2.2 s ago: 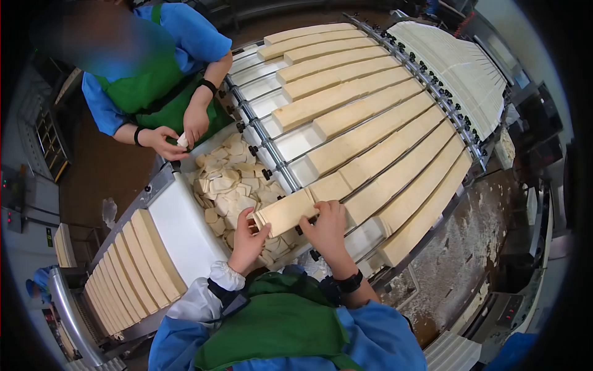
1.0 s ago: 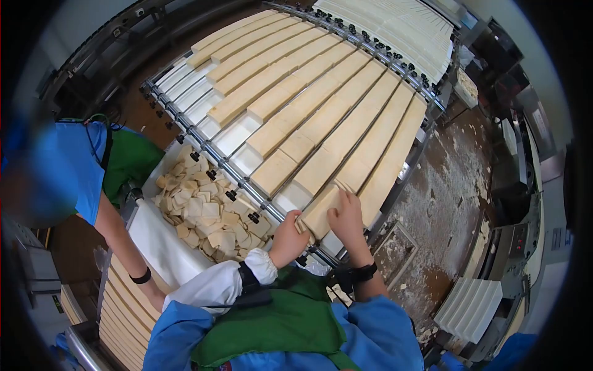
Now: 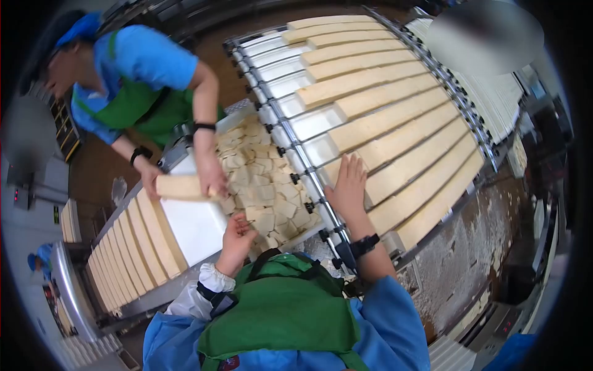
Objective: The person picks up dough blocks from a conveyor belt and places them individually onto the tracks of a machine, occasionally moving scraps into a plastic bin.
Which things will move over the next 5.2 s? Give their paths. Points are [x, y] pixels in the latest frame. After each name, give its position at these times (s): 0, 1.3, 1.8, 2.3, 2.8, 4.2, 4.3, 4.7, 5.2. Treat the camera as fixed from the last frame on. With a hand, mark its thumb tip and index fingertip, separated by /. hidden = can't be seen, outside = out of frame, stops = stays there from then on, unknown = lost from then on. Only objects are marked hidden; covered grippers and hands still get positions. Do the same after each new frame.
long dough block: [161, 234] [138, 242] [148, 239] [175, 235] [231, 150] [280, 141] [293, 144] [299, 145] [302, 146]
dough scrap: hidden hidden hidden hidden hidden [267, 165] [282, 165] [245, 181] hidden
left hand: [257, 232]/[245, 216] [175, 276]/[172, 265] [180, 268]/[171, 257] [190, 259]/[173, 249] [222, 190]/[202, 166] [264, 167]/[263, 153] [275, 167]/[274, 152] [242, 183]/[233, 171] [247, 206]/[237, 191]
right hand: [330, 184]/[349, 157] [148, 217]/[142, 198] [158, 195]/[161, 177] [209, 220]/[201, 199] [295, 147]/[290, 109] [280, 165]/[308, 126] [296, 164]/[322, 127] [298, 160]/[323, 123] [298, 161]/[321, 128]

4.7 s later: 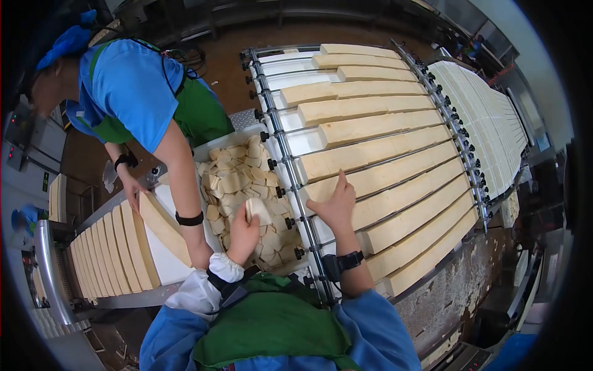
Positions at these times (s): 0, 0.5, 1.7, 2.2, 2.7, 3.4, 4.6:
long dough block: [322, 193] [322, 192] [334, 169] hidden hidden hidden hidden
long dough block: [138, 246] [138, 246] [138, 246] [148, 241] [149, 250] [179, 243] [315, 272]
left hand: [254, 214]/[247, 198] [255, 236]/[247, 219] [190, 268]/[178, 259] [161, 286]/[147, 277] [154, 288]/[149, 273] [169, 274]/[160, 257] [278, 307]/[278, 267]
right hand: [313, 201]/[345, 171] [313, 201]/[341, 174] [292, 195]/[310, 163] [139, 226]/[134, 206] [130, 219]/[124, 200] [183, 238]/[182, 203] [353, 260]/[357, 245]

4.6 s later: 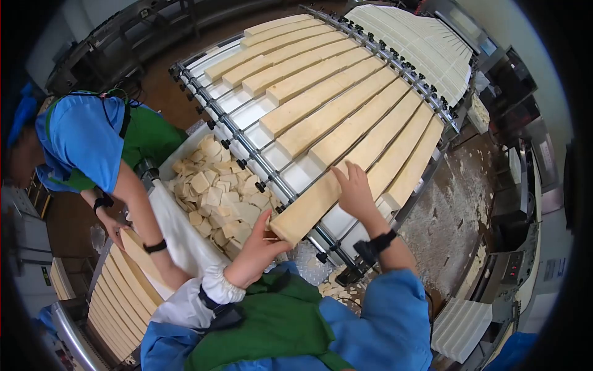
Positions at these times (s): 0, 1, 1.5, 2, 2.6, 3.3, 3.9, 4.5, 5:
long dough block: [310, 206] [322, 228] [346, 215] [339, 217] [362, 191] hidden hidden hidden hidden
long dough block: [135, 281] [135, 281] [135, 281] [135, 281] [135, 281] [151, 269] [154, 270] [177, 255] [232, 250]
dough scrap: hidden [294, 249] [326, 239] [314, 237] hidden hidden hidden hidden hidden
left hand: [290, 246]/[274, 212] [302, 243]/[297, 228] [325, 233]/[320, 215] [312, 234]/[307, 217] [204, 261]/[187, 252] [174, 308]/[164, 305] [165, 307]/[161, 299] [174, 291]/[160, 278] [205, 281]/[188, 253]
right hand: [341, 185]/[337, 169] [341, 224]/[344, 205] [358, 217]/[365, 199] [335, 202]/[358, 184] [331, 222]/[348, 189] [138, 270]/[127, 255] [125, 255]/[115, 237] [178, 252]/[162, 221] [271, 245]/[264, 221]

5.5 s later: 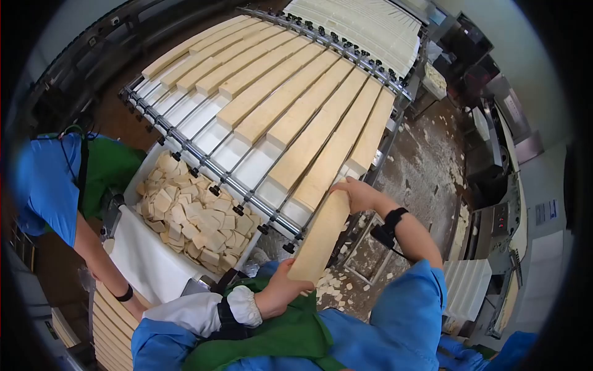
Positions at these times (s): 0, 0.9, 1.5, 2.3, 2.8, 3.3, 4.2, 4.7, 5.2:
long dough block: [322, 235] [332, 211] [339, 204] hidden hidden hidden hidden hidden hidden
long dough block: [127, 310] [127, 310] [127, 310] [127, 310] [139, 298] [144, 293] [174, 266] [235, 194] [248, 178]
dough scrap: hidden [316, 240] [264, 233] hidden hidden hidden hidden hidden hidden
left hand: [314, 288]/[300, 261] [311, 250]/[296, 234] [257, 238]/[242, 214] [166, 293]/[151, 289] [162, 331]/[152, 334] [158, 331]/[155, 324] [163, 301]/[145, 294] [211, 237]/[183, 213] [217, 209]/[194, 198]
right hand: [349, 209]/[331, 192] [322, 248]/[328, 233] [299, 219]/[303, 197] [228, 216]/[218, 181] [114, 294]/[101, 282] [109, 287]/[101, 275] [172, 244]/[155, 231] [264, 168]/[249, 146] [241, 187]/[245, 175]

